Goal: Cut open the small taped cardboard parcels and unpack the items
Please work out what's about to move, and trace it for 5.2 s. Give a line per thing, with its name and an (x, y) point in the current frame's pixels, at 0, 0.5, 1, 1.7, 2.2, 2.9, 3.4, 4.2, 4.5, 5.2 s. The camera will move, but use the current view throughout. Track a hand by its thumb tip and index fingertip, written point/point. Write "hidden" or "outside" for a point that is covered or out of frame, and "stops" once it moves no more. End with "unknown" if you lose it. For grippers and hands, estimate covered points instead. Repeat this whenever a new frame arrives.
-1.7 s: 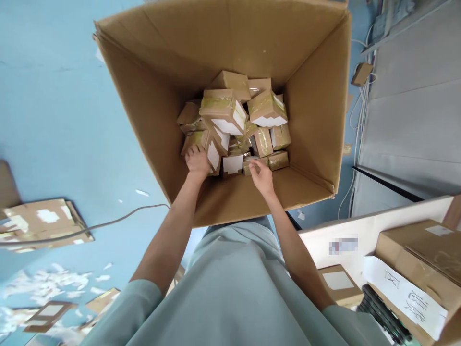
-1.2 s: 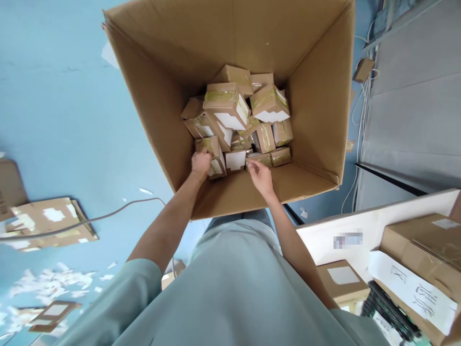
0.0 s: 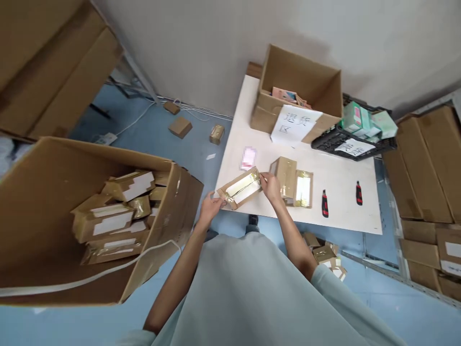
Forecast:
small taped parcel with white labels: (240, 188) (276, 177) (285, 170) (307, 153) (305, 163) (290, 190) (283, 192) (287, 197) (288, 195) (294, 194)
taller brown taped parcel: (284, 178) (298, 169) (304, 169) (323, 154) stops
small parcel with yellow tape and white label: (303, 189) (303, 189) (321, 184) (344, 163) stops
left hand: (227, 195)/(220, 191) (271, 192)/(263, 188) (279, 181)/(271, 172) (303, 164)/(296, 158) (302, 172)/(292, 166) (276, 179)/(272, 184) (274, 200)/(267, 185) (269, 200)/(268, 198) (272, 206)/(270, 200) (279, 194)/(274, 192)
right hand: (260, 175)/(255, 176) (287, 179)/(291, 168) (302, 196)/(316, 189) (334, 171)/(341, 166) (329, 170)/(335, 164) (300, 197)/(303, 190) (291, 203)/(294, 198) (307, 206)/(298, 207) (304, 208)/(299, 205) (311, 196)/(309, 197)

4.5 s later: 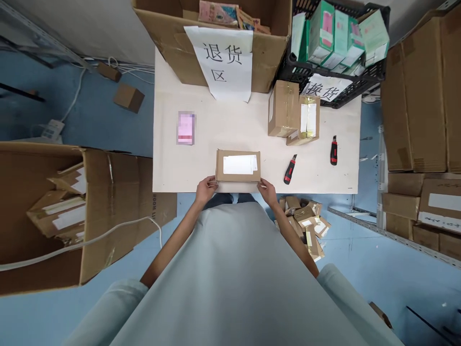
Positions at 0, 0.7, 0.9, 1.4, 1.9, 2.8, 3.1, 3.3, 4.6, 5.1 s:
small taped parcel with white labels: (238, 169) (242, 169) (243, 170) (257, 168) (248, 161) (255, 162) (258, 169) (255, 165) (236, 158) (236, 158)
taller brown taped parcel: (284, 109) (284, 109) (284, 109) (284, 109) (284, 109) (284, 109) (284, 109) (284, 109) (276, 106) (264, 104)
small parcel with yellow tape and white label: (307, 120) (307, 120) (307, 120) (307, 120) (307, 120) (307, 120) (307, 120) (307, 120) (298, 117) (288, 113)
left hand: (218, 185)/(218, 177) (219, 172)/(217, 168) (221, 172)/(217, 169) (254, 175)/(254, 169) (231, 169)/(229, 163) (235, 168)/(233, 170) (238, 178)/(235, 177) (232, 170)/(230, 171) (265, 125)/(265, 119) (222, 133)/(218, 127)
right hand: (257, 181)/(255, 178) (259, 169)/(262, 169) (261, 169)/(262, 169) (278, 171)/(279, 175) (268, 158)/(268, 157) (274, 161)/(276, 161) (277, 173)/(279, 174) (274, 168)/(275, 168) (301, 130)/(300, 132) (286, 152)/(300, 149)

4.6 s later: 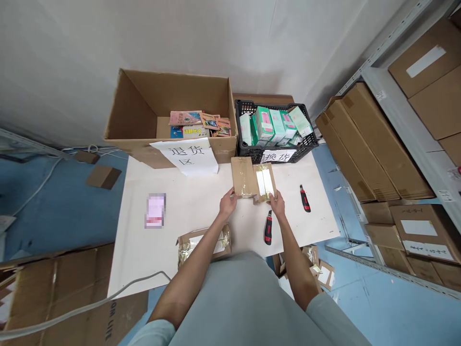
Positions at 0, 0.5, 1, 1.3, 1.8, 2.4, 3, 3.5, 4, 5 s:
small taped parcel with white labels: (204, 245) (204, 245) (209, 252) (220, 253) (221, 252) (224, 251) (228, 250) (216, 249) (219, 247) (203, 244)
taller brown taped parcel: (243, 177) (233, 177) stops
small parcel with yellow tape and white label: (264, 183) (255, 182) stops
red and black utility knife: (268, 228) (268, 232) (255, 235) (227, 253) (215, 257) (216, 258) (255, 248) (244, 246) (255, 242) (238, 244)
left hand: (237, 194)/(237, 187) (194, 215)/(190, 209) (197, 250)/(192, 245) (214, 248)/(213, 244) (212, 250)/(214, 241) (211, 251)/(214, 242) (212, 250)/(214, 242) (200, 245)/(199, 243) (201, 244)/(203, 242) (180, 248)/(180, 242)
right hand: (270, 192)/(271, 191) (263, 212)/(276, 205) (258, 227)/(260, 223) (237, 241)/(238, 232) (229, 247)/(227, 240) (232, 247)/(223, 242) (267, 236)/(260, 232) (255, 237)/(244, 232) (265, 236)/(257, 232) (238, 238)/(237, 237)

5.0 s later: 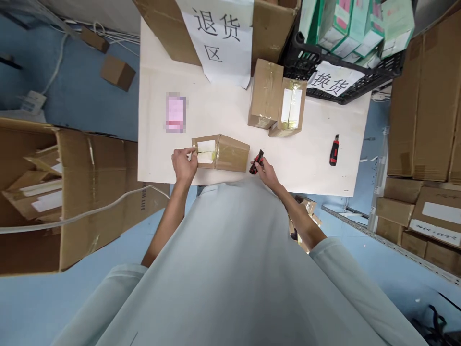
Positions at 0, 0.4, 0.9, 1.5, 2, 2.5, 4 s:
small taped parcel with white labels: (220, 153) (243, 152) (247, 150) (226, 156) (246, 146) (235, 149) (232, 151)
red and black utility knife: (256, 162) (269, 146) (271, 145) (268, 150) (260, 154) (244, 164) (218, 166)
left hand: (195, 154)/(196, 150) (227, 162)/(230, 159) (240, 178)/(227, 138) (247, 171)/(233, 138) (248, 168)/(229, 136) (227, 149)/(221, 140) (223, 154)/(220, 144)
right hand: (254, 161)/(252, 162) (265, 147)/(263, 146) (268, 145)/(266, 143) (263, 153)/(263, 144) (257, 158)/(256, 151) (243, 170)/(242, 157) (223, 182)/(218, 162)

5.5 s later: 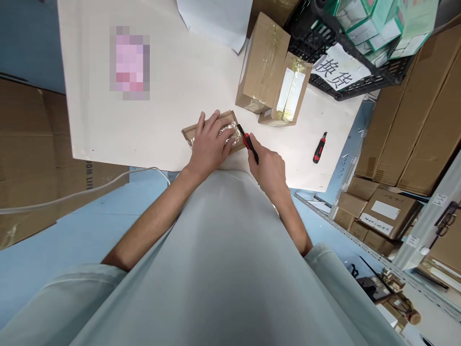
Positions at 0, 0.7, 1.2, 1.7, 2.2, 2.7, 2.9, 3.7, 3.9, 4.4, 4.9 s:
small taped parcel with white labels: (213, 135) (214, 137) (216, 142) (217, 142) (205, 153) (236, 149) (237, 147) (235, 143) (235, 143) (239, 147) (238, 147)
red and black utility knife: (249, 143) (250, 151) (247, 149) (250, 157) (245, 153) (269, 161) (270, 154) (234, 146) (242, 145) (278, 156) (276, 158)
left hand: (240, 144)/(240, 134) (241, 144)/(240, 129) (244, 152)/(243, 137) (234, 146)/(237, 138) (200, 162)/(200, 141) (216, 153)/(200, 127) (217, 149)/(206, 129) (212, 144)/(213, 135) (212, 144)/(214, 136) (214, 145)/(217, 137) (218, 144)/(217, 138)
right hand: (250, 153)/(251, 132) (248, 168)/(248, 141) (247, 161)/(246, 132) (256, 170)/(255, 150) (242, 147)/(245, 150) (265, 157)/(267, 161) (266, 159)/(266, 158) (238, 149)/(235, 145) (241, 147)/(241, 147) (279, 158)/(278, 157) (279, 161)/(275, 158)

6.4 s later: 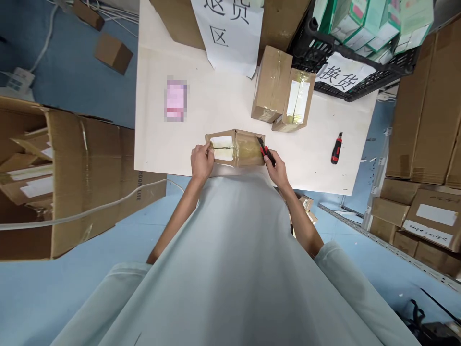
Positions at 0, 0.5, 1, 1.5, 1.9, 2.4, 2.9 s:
small taped parcel with white labels: (236, 149) (253, 148) (231, 149) (222, 152) stops
red and black utility knife: (267, 153) (273, 143) (276, 142) (258, 158) (254, 154) (255, 156) (256, 160)
left hand: (212, 151)/(213, 144) (243, 169)/(228, 140) (253, 164)/(238, 129) (252, 154)/(245, 136) (249, 150)/(245, 135) stops
right hand: (266, 155)/(263, 150) (273, 145)/(270, 139) (276, 145)/(274, 139) (259, 162)/(256, 150) (251, 163)/(253, 145) (247, 165)/(251, 148) (251, 167)/(253, 152)

